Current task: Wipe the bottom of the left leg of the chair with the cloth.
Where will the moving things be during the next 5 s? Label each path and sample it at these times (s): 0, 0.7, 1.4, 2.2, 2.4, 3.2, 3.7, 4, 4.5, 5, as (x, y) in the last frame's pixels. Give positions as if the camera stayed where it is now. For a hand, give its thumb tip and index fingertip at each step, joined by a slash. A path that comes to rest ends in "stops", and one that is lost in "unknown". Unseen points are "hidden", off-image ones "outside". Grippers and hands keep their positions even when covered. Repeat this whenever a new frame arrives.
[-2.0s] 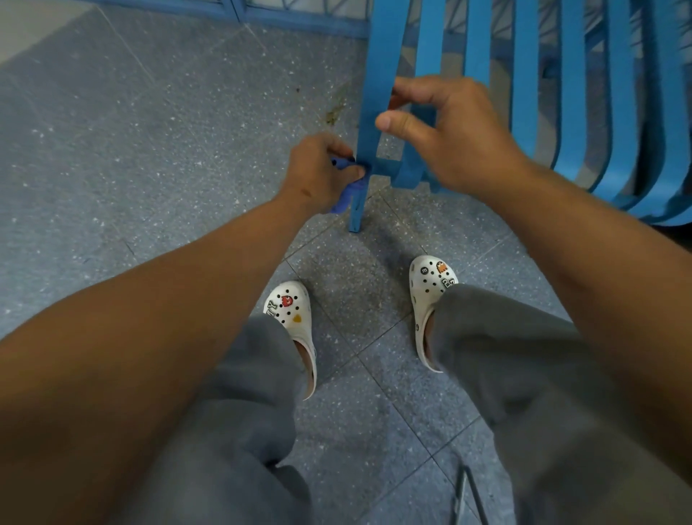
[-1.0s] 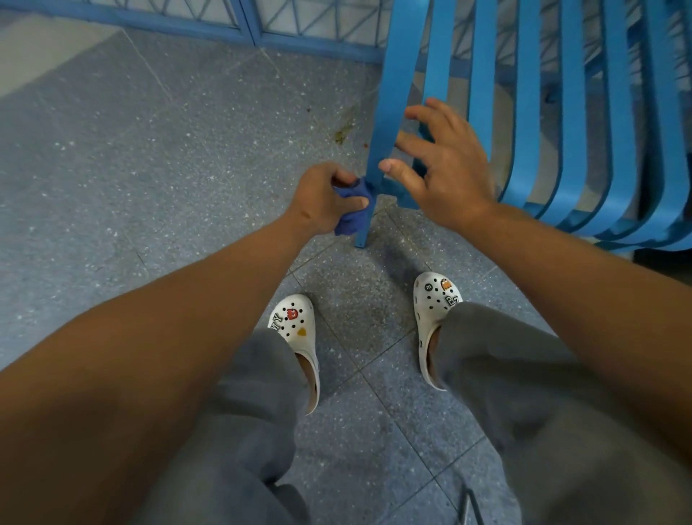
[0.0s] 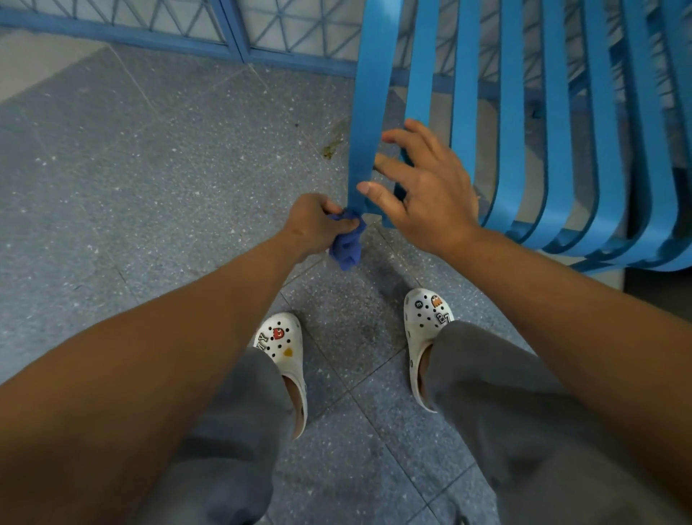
blue cloth: (347, 239) (326, 239) (354, 244) (326, 244) (345, 236) (352, 231) (342, 267) (374, 272) (367, 238) (362, 236)
left hand: (356, 222)/(342, 223) (333, 220)/(323, 215) (362, 223)/(352, 225) (319, 224)/(324, 227) (339, 216)/(343, 219) (343, 214)/(343, 213) (341, 254)/(352, 255) (354, 245)/(352, 258) (356, 219)/(356, 210) (347, 208)/(353, 203)
right hand: (366, 178)/(376, 161) (366, 178)/(378, 164) (367, 177)/(378, 164) (367, 178)/(380, 165) (367, 177)/(380, 165) (367, 181)/(380, 160) (335, 269)/(335, 249) (371, 265)/(370, 258) (356, 230)/(363, 231) (358, 220)/(361, 235)

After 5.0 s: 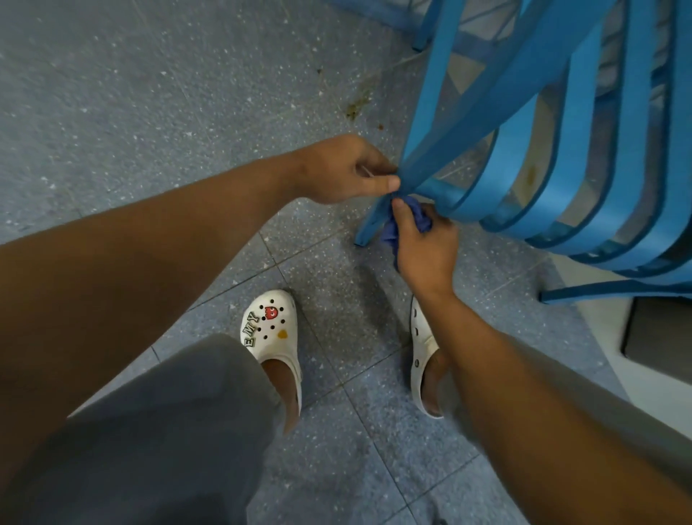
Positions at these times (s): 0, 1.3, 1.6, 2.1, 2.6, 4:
blue cloth: (402, 221) (395, 266) (405, 238) (386, 234) (375, 244) (363, 248)
left hand: (396, 184)/(398, 178) (353, 186)/(369, 180) (378, 207)/(380, 190) (379, 205)/(380, 192) (379, 208)/(376, 197) (370, 205)/(371, 214)
right hand: (400, 201)/(400, 220) (401, 239)/(396, 248) (397, 229)/(397, 244) (373, 222)/(383, 237) (366, 231)/(374, 245) (362, 237)/(369, 243)

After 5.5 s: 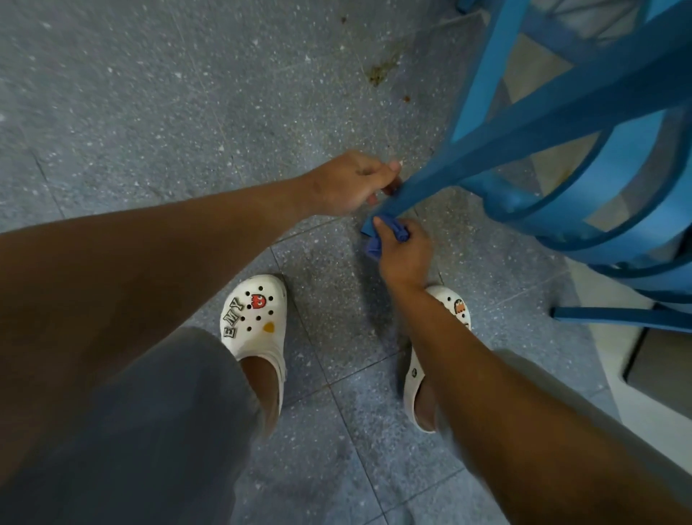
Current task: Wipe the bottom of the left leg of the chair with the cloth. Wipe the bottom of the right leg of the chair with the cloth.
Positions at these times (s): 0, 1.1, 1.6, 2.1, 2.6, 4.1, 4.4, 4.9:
blue cloth: (385, 235) outside hidden outside outside outside outside outside
left hand: (393, 170)/(395, 194) outside outside outside outside outside outside unknown
right hand: (378, 219)/(382, 231) outside unknown

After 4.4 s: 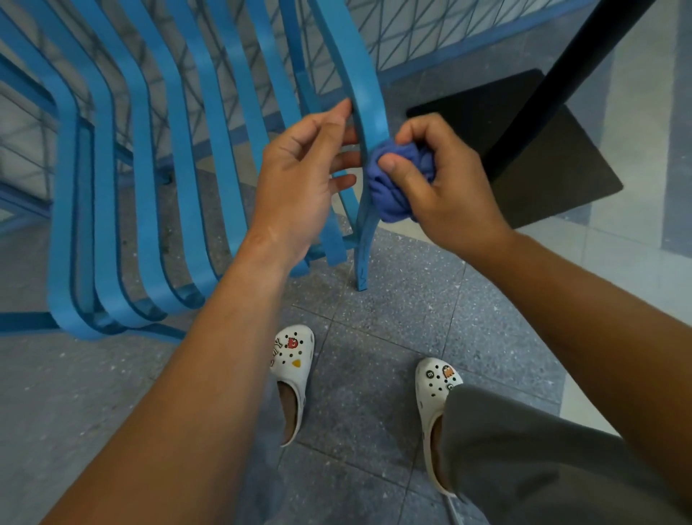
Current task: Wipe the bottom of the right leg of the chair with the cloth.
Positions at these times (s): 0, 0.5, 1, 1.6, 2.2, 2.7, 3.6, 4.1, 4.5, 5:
blue cloth: (396, 180) (387, 157) (396, 180) (402, 192) (398, 210) (394, 220) (385, 225) (378, 234) (381, 229) (384, 228)
left hand: (340, 117)/(360, 110) (321, 106)/(352, 110) (359, 138)/(366, 137) (359, 151)/(367, 156) (374, 172)/(375, 164) (377, 193)/(375, 180) (380, 193)/(372, 179) (379, 199)/(366, 183) (370, 211)/(370, 201) (372, 216)/(365, 206)
right hand: (386, 159)/(398, 153) (376, 142)/(392, 121) (380, 179)/(392, 141) (382, 186)/(398, 168) (379, 208)/(393, 195) (376, 214)/(389, 204) (371, 228)/(382, 218) (360, 235)/(380, 225) (367, 223)/(380, 214) (370, 223)/(381, 219)

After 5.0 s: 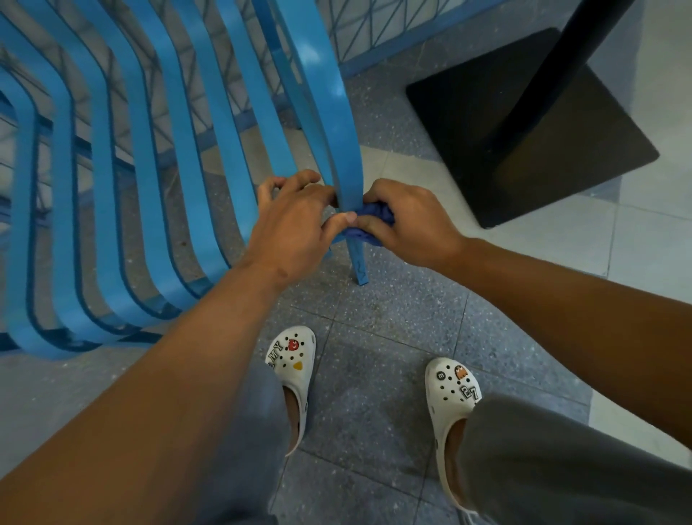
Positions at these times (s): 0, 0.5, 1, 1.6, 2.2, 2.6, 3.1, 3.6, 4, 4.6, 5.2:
blue cloth: (371, 221) (371, 220) (366, 239) (368, 236) (365, 247) (360, 254) (362, 260) (398, 271) (382, 267) (367, 261) (367, 268)
left hand: (353, 208)/(348, 197) (350, 206)/(348, 197) (349, 205)/(320, 201) (349, 216)/(321, 204) (348, 221)/(321, 205) (346, 223)/(322, 202) (347, 224)/(323, 202) (362, 301)/(353, 245) (352, 279)/(337, 256) (353, 257)/(344, 240) (350, 254)/(345, 244)
right hand: (353, 216)/(368, 210) (360, 216)/(367, 210) (358, 235)/(368, 232) (355, 240)/(367, 232) (353, 250)/(364, 243) (350, 260)/(362, 245) (354, 263)/(365, 250) (391, 259)/(398, 260) (381, 270)/(388, 259) (360, 261)/(369, 255) (365, 267)/(369, 259)

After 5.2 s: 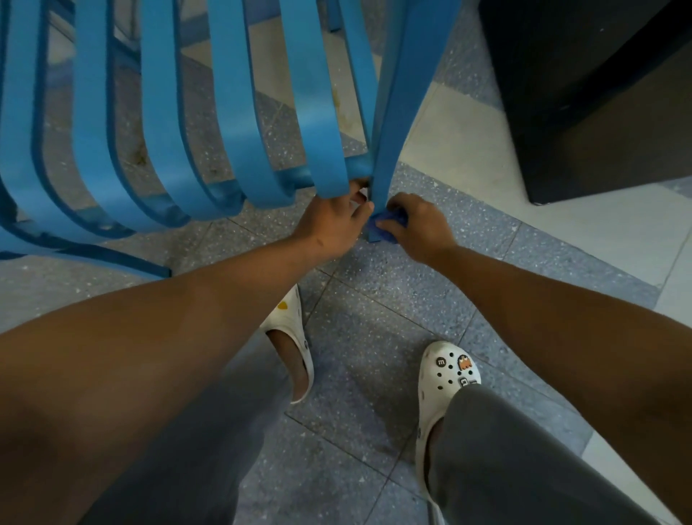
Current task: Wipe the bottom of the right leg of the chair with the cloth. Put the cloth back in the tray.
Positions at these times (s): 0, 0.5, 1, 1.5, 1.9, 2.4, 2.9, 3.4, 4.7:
blue cloth: (385, 224) (379, 245) (381, 259) (380, 259) (381, 258) (370, 259) (377, 226) (402, 176) hidden
left hand: (371, 202)/(366, 188) (374, 213)/(366, 194) (377, 218)/(369, 193) (353, 230)/(366, 194) (351, 234)/(364, 194) (352, 239)/(370, 199) (372, 243)/(381, 206) (362, 52)/(367, 43) unknown
right hand: (383, 223)/(390, 214) (377, 242)/(380, 249) (380, 235)/(379, 247) (381, 238)/(379, 254) (389, 241)/(392, 254) (372, 241)/(370, 250) (385, 202)/(370, 209) (432, 78)/(394, 100) unknown

